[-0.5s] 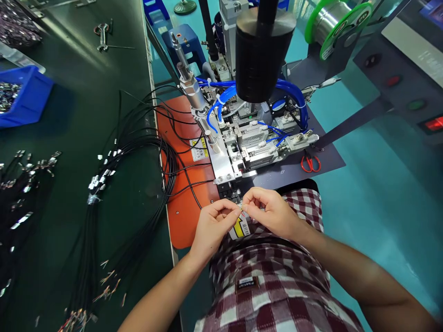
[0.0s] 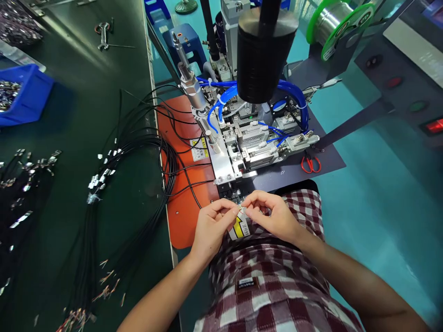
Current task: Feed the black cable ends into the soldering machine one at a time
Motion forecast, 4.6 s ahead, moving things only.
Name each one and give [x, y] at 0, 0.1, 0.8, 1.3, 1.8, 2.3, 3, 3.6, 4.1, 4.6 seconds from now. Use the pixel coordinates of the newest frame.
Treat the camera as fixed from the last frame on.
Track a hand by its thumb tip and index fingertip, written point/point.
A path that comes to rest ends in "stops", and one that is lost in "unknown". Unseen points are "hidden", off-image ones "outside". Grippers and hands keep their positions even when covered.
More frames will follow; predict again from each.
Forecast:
left hand: [239, 208]/[238, 212] [239, 208]/[238, 212] [243, 209]/[239, 209] [239, 211]/[239, 211] [236, 207]/[233, 205] [237, 208]/[235, 204] [235, 208]/[239, 205] [236, 205]/[235, 206] [238, 203]/[236, 207] [241, 206]/[239, 211]
right hand: [245, 209]/[243, 209] [243, 210]/[243, 210] [247, 209]/[248, 212] [245, 204]/[248, 208] [239, 204]/[243, 209] [239, 202]/[242, 206] [239, 210]/[240, 216] [236, 208]/[239, 214] [240, 205]/[240, 206] [243, 205]/[244, 211]

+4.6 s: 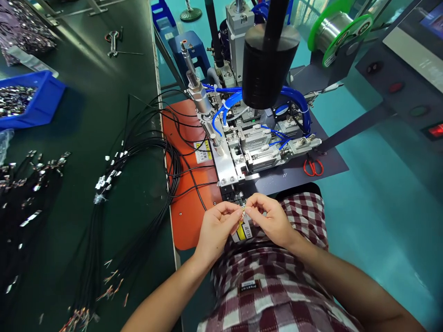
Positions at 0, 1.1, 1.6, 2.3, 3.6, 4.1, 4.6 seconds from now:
left hand: [244, 208]/[242, 213] [245, 208]/[240, 214] [241, 207]/[239, 212] [243, 207]/[239, 212] [229, 205]/[240, 199] [229, 209]/[241, 198] [228, 216]/[241, 206]
right hand: [246, 207]/[247, 213] [243, 205]/[245, 210] [244, 208]/[246, 212] [243, 206]/[243, 208] [246, 194]/[248, 200] [251, 195]/[251, 201] [253, 205]/[251, 207]

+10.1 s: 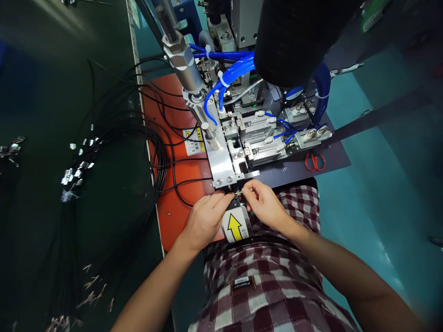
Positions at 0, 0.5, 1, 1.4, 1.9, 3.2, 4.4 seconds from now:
black cable with stripped end: [175, 185] [176, 187] [160, 194] [151, 199] [152, 198] [166, 193] [167, 191]
left hand: [227, 203]/[233, 196] [224, 207]/[232, 194] [224, 209]/[233, 195] [223, 208]/[233, 196] [224, 209]/[234, 195] [224, 209]/[234, 196] [210, 224]/[205, 203]
right hand: [243, 189]/[243, 194] [239, 190]/[245, 198] [240, 188]/[241, 192] [240, 186]/[241, 190] [241, 187]/[243, 194] [240, 187]/[245, 195] [261, 184]/[255, 195]

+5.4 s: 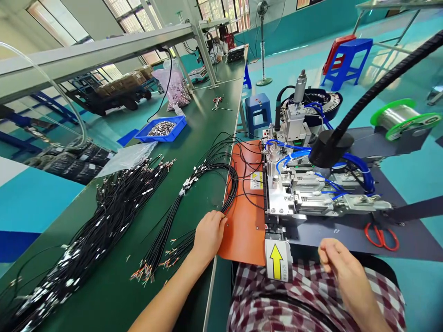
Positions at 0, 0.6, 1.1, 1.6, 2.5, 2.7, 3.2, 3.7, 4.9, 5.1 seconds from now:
black cable with stripped end: [227, 207] [231, 211] [237, 213] [238, 221] [236, 221] [236, 221] [241, 218] stops
left hand: [223, 217]/[226, 216] [238, 223]/[238, 231] [241, 228]/[237, 231] [285, 260]/[288, 248] [282, 248]/[288, 245] [283, 250]/[289, 247] [289, 240]/[287, 246] [291, 246]/[291, 247] [288, 242]/[285, 245] [290, 249]/[289, 251]
right hand: [324, 242]/[320, 252] [265, 267]/[265, 242] [288, 267]/[283, 259] [290, 253]/[291, 255] [294, 246]/[297, 254] [293, 249]/[292, 254] [292, 250]/[294, 258] [292, 246]/[293, 254] [291, 240]/[292, 248] [290, 241]/[291, 248]

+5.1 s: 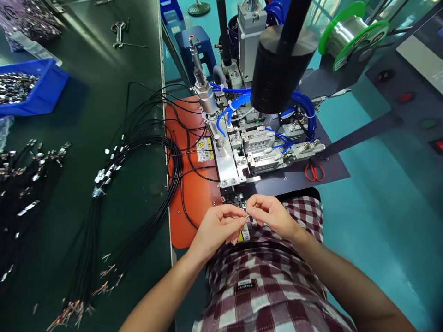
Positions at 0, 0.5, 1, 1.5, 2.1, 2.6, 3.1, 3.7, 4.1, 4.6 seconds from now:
black cable with stripped end: [183, 204] [182, 205] [182, 206] [183, 207] [183, 206] [183, 207] [183, 208] [180, 206] [174, 206] [174, 206]
left hand: [247, 217]/[247, 218] [247, 215]/[243, 220] [245, 214]/[240, 218] [245, 215]/[240, 220] [246, 215]/[240, 219] [246, 215]/[241, 220] [246, 215]/[242, 220] [241, 215]/[245, 212] [224, 202]/[238, 197] [224, 204]/[237, 197]
right hand: [246, 209]/[249, 214] [249, 210]/[249, 215] [244, 216]/[247, 218] [245, 213]/[247, 215] [244, 214]/[247, 215] [244, 213]/[248, 218] [246, 213]/[247, 216] [247, 205]/[252, 212] [243, 191]/[246, 196] [242, 192]/[246, 197]

